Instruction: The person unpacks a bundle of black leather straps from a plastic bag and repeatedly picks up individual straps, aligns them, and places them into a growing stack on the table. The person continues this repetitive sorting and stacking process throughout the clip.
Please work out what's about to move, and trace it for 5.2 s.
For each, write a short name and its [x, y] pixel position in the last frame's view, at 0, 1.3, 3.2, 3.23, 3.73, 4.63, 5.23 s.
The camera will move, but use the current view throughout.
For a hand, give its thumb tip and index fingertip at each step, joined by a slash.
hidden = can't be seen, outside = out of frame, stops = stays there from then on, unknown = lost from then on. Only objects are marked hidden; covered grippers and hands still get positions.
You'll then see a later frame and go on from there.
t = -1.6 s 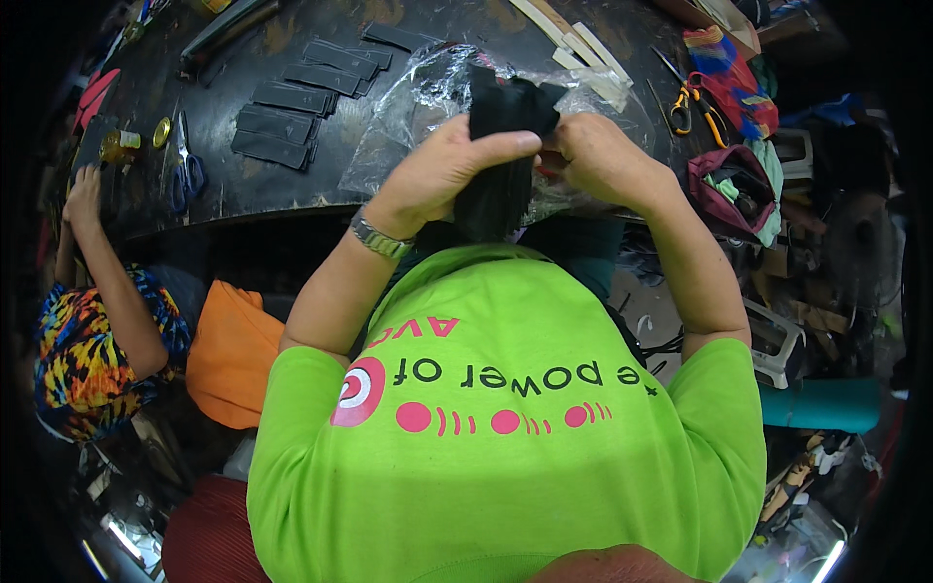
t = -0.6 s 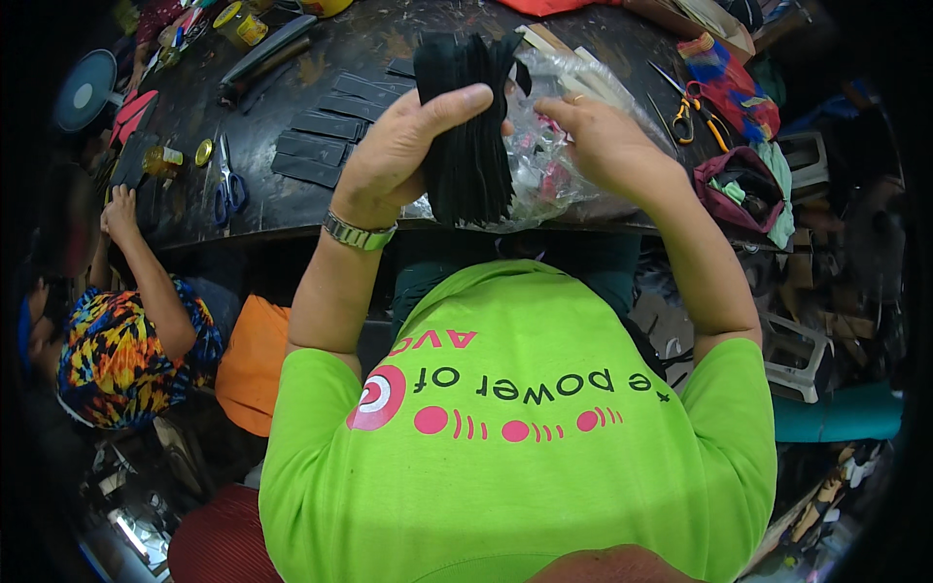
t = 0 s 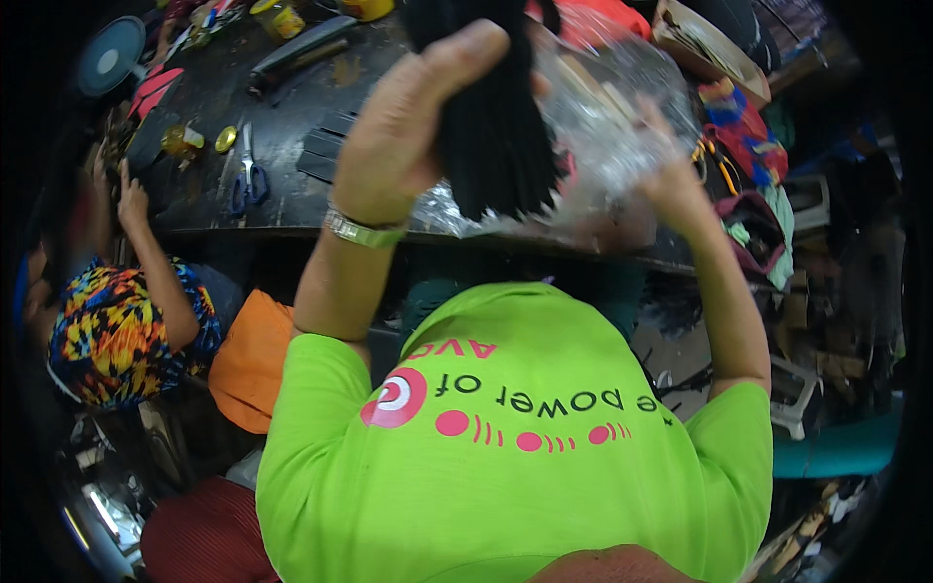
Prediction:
bundle of black leather straps: [488, 102] [421, 210] [463, 190] [463, 186] [478, 187] [539, 123] [525, 110]
clear plastic bag: [598, 138] [478, 215] [463, 22] [465, 21] [472, 22] [650, 64] [605, 39]
left hand: [478, 33]/[521, 37] [416, 176]/[447, 167] [452, 151]/[477, 153] [452, 146]/[478, 148] [470, 145]/[495, 144] [530, 72]/[550, 83] [521, 80]/[534, 85]
right hand: [619, 155]/[637, 87] [534, 250]/[497, 164] [475, 61]/[477, 8] [480, 63]/[481, 9] [478, 60]/[484, 21] [636, 78]/[650, 67] [519, 129]/[539, 84]

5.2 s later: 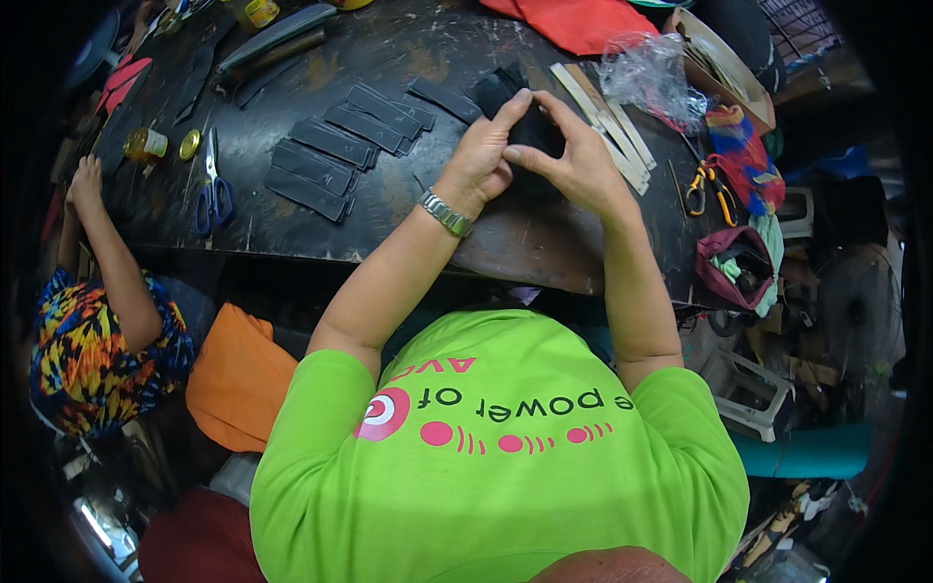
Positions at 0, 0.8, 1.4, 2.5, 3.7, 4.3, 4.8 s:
bundle of black leather straps: [522, 128] [521, 121] [518, 130] [519, 131] [503, 119] [510, 124] [526, 141]
clear plastic bag: [647, 76] [647, 76] [647, 76] [647, 76] [679, 85] stops
bunch of beige strips: [609, 125] [609, 125] [609, 125] [609, 125] [609, 125] [617, 103] [627, 122]
thin curled black strip: hidden hidden hidden hidden [502, 72] [512, 77] [557, 103]
left hand: [522, 95]/[535, 99] [543, 113]/[545, 104] [518, 101]/[528, 88] [535, 112]/[541, 106] [490, 82]/[509, 81] [504, 87]/[517, 87] [541, 116]/[547, 110]
right hand: [515, 151]/[540, 98] [526, 153]/[539, 99] [575, 117]/[563, 104] [540, 131]/[541, 104] [636, 99]/[653, 79] [584, 103]/[585, 78] [553, 109]/[546, 89]

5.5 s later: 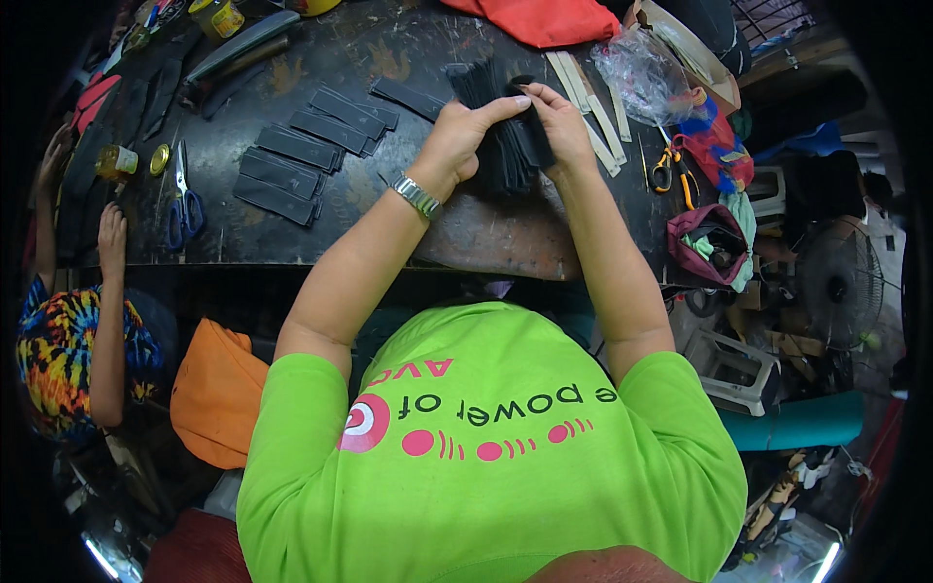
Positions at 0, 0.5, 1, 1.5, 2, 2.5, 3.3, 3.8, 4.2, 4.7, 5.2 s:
bundle of black leather straps: [500, 128] [483, 93] [478, 98] [465, 86] [468, 85] [466, 86] [437, 73] [428, 74] [455, 82] [463, 91] [462, 87]
black leather strap: hidden hidden hidden hidden hidden [517, 78] [528, 56] [481, 76] stops
thin curled black strip: [522, 86] [509, 59] [515, 82] [516, 96] [527, 94] [520, 90] [506, 81] [506, 76] [516, 72] [518, 75] [520, 78]
narrow black leather strap: hidden hidden hidden hidden hidden hidden hidden hidden hidden [483, 40] [543, 56]
left hand: [521, 99]/[520, 97] [498, 61]/[496, 71] [496, 60]/[498, 70] [471, 55]/[480, 58] [475, 63]/[484, 61] [477, 70]/[482, 68] [440, 45]/[447, 43] [426, 42]/[430, 40] [459, 60]/[463, 56] [469, 65]/[473, 62] [466, 62]/[469, 60]
right hand: [523, 85]/[514, 86] [502, 59]/[490, 62] [508, 73]/[500, 70] [527, 82]/[527, 73] [522, 98]/[525, 82] [532, 83]/[541, 71] [522, 64]/[527, 60] [509, 92]/[510, 74] [512, 77]/[516, 67] [500, 75]/[504, 69] [552, 67]/[556, 61]

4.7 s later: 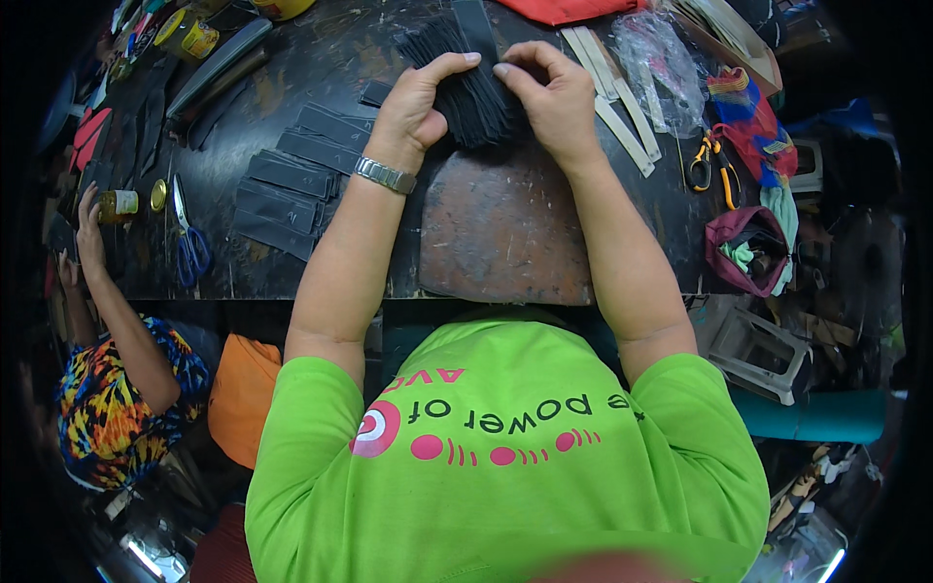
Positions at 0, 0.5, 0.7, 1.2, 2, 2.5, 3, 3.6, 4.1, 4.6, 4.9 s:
bundle of black leather straps: [466, 87] [465, 84] [460, 78] [463, 81] [477, 90] [455, 70] [396, 54] [439, 74] [456, 84] [406, 68] [423, 62]
narrow black leather strap: [475, 36] [558, 41] [553, 68] [545, 80] hidden hidden [572, 86] stops
black leather strap: hidden hidden hidden hidden [485, 52] [525, 48] [434, 135] [430, 220] stops
black leather strap: hidden hidden hidden hidden hidden hidden hidden hidden [477, 61] [454, 182] [448, 195]
left hand: [469, 58]/[475, 51] [465, 55]/[471, 51] [457, 50]/[463, 45] [462, 54]/[467, 50] [484, 64]/[491, 61] [445, 45]/[457, 38] [362, 25]/[367, 22] [442, 48]/[448, 44] [471, 58]/[474, 55] [384, 24]/[391, 22] [414, 34]/[430, 24]
right hand: [508, 66]/[512, 58] [570, 48]/[574, 41] [561, 73]/[569, 63] [548, 91]/[560, 75] [516, 67]/[523, 67] [537, 43]/[540, 41] [477, 126]/[476, 121] [496, 66]/[492, 75] [492, 76]/[499, 70] [477, 175]/[469, 154] [470, 173]/[475, 166]

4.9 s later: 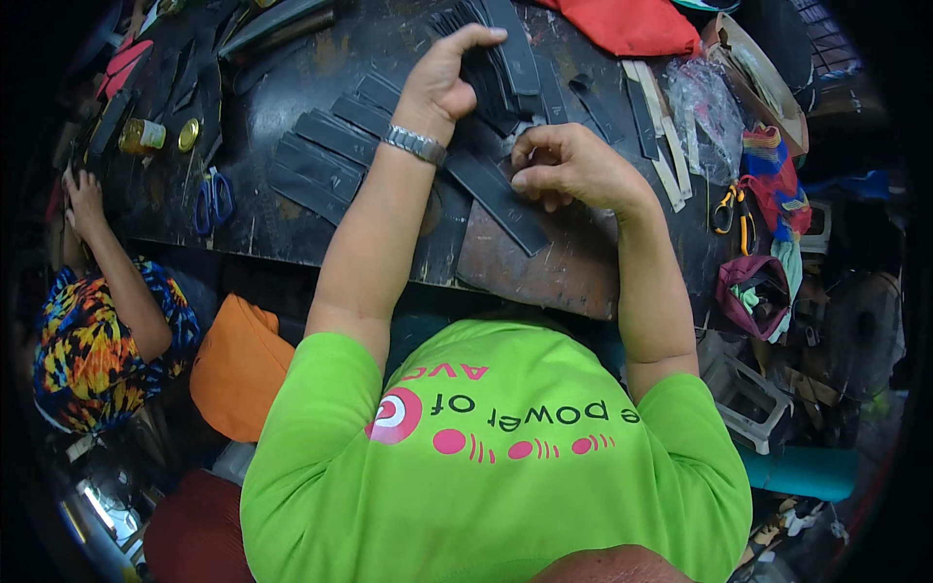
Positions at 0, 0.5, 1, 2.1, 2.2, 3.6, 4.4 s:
bundle of black leather straps: [496, 61] [519, 83] [482, 53] [525, 92] [525, 91] [495, 69] [527, 91]
black leather strap: hidden [546, 73] [512, 165] [455, 182] stops
black leather strap: hidden hidden hidden [557, 97] [556, 96] [502, 206] [504, 210]
left hand: [495, 32]/[508, 27] [543, 66]/[544, 59] [479, 21]/[490, 20] [549, 68]/[554, 58] [550, 69]/[555, 60] [496, 29]/[510, 23] [548, 71]/[550, 58]
right hand: [522, 176]/[527, 170] [558, 90]/[564, 75] [536, 170]/[538, 155] [560, 91]/[570, 69] [564, 91]/[571, 69] [523, 197]/[517, 182] [563, 93]/[568, 94]

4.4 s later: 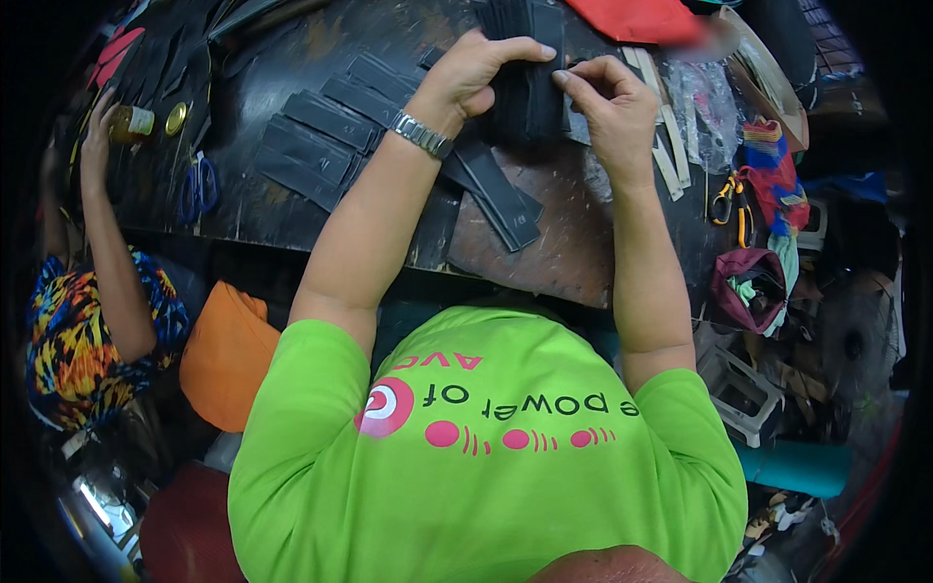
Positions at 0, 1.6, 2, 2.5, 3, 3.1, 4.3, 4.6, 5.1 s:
bundle of black leather straps: [525, 73] [473, 66] [473, 58] [478, 63] [476, 62] [474, 60] [453, 48] [456, 49] [454, 37]
small stack of black leather straps: hidden [492, 187] [493, 187] [494, 186] [471, 173] [470, 168] [529, 122] [530, 122] [532, 130]
left hand: [547, 52]/[550, 40] outside outside outside outside outside outside outside outside
right hand: [562, 76]/[567, 77] [513, 176]/[493, 149] [514, 179]/[495, 150] [507, 173]/[497, 142] [464, 193]/[463, 125] [464, 187]/[458, 126] [540, 100]/[548, 56] [539, 98]/[550, 54] [544, 108]/[553, 51]

